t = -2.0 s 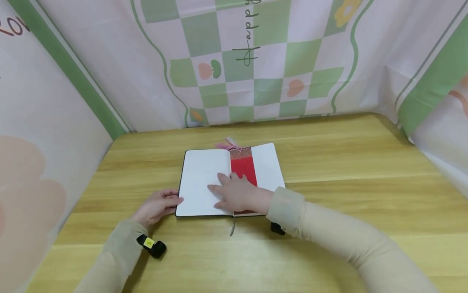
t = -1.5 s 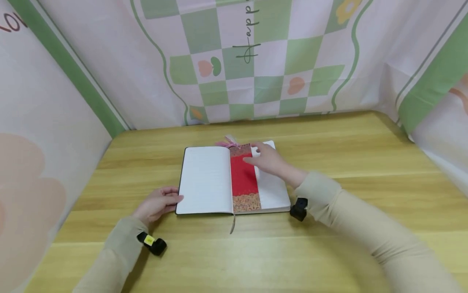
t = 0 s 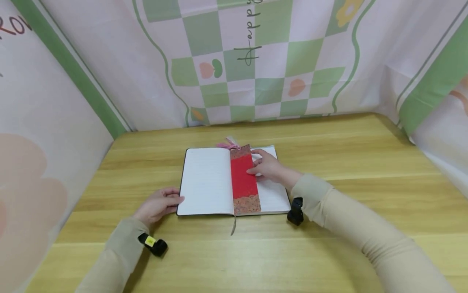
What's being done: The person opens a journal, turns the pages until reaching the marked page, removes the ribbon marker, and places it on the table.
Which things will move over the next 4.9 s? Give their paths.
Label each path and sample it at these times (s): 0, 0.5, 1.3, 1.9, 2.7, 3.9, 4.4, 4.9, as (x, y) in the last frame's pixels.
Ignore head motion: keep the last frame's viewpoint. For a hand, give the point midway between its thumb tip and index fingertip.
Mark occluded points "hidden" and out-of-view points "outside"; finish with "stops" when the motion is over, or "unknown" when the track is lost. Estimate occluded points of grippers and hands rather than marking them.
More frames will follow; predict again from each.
red bookmark with pink tassel: (244, 177) (258, 172) (295, 150) (300, 160) (299, 161) (303, 155) stops
right hand: (259, 161) (272, 155) (311, 136) (313, 147) (316, 146) (266, 158) stops

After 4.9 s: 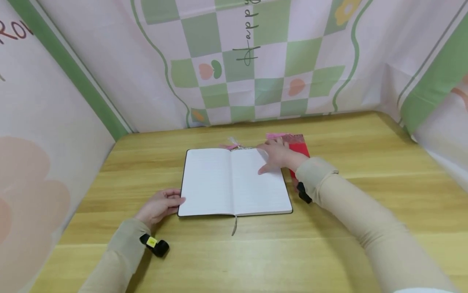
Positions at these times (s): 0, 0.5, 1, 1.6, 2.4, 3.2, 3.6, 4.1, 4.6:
right hand: (267, 160) (270, 160) (279, 152) (263, 152) (235, 188) unknown

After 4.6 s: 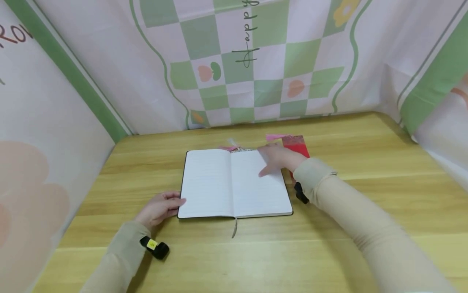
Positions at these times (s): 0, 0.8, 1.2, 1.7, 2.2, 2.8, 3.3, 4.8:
right hand: (268, 161) (268, 163) (268, 165) (275, 164) (276, 160) (262, 158) (237, 190) (245, 191)

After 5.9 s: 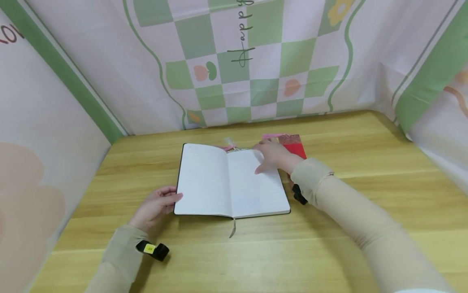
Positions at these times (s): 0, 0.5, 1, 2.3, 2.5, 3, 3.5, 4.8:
cream bookmark with patterned ends: hidden hidden hidden (241, 169) (241, 169) (241, 169) (241, 169) (234, 178)
right hand: (263, 160) (269, 159) (276, 153) (231, 193) (230, 195) (230, 200) (232, 192) (254, 162)

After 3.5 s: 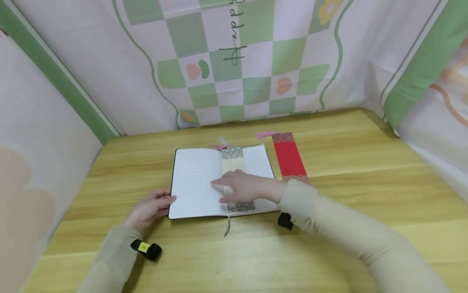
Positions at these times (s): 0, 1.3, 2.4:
cream bookmark with patterned ends: (235, 167) (228, 176) (245, 171)
right hand: (226, 190) (248, 160) (260, 151)

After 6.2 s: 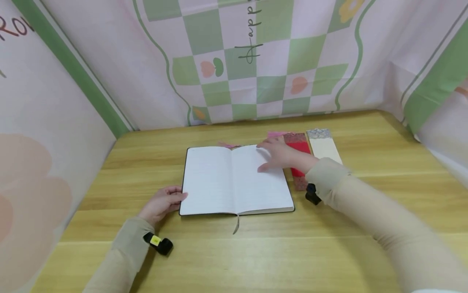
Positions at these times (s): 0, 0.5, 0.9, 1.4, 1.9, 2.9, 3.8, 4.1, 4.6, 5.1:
right hand: (268, 157) (265, 159) (265, 159) (266, 163) (266, 162) (268, 146) (235, 186) (236, 192) (237, 193) (251, 183)

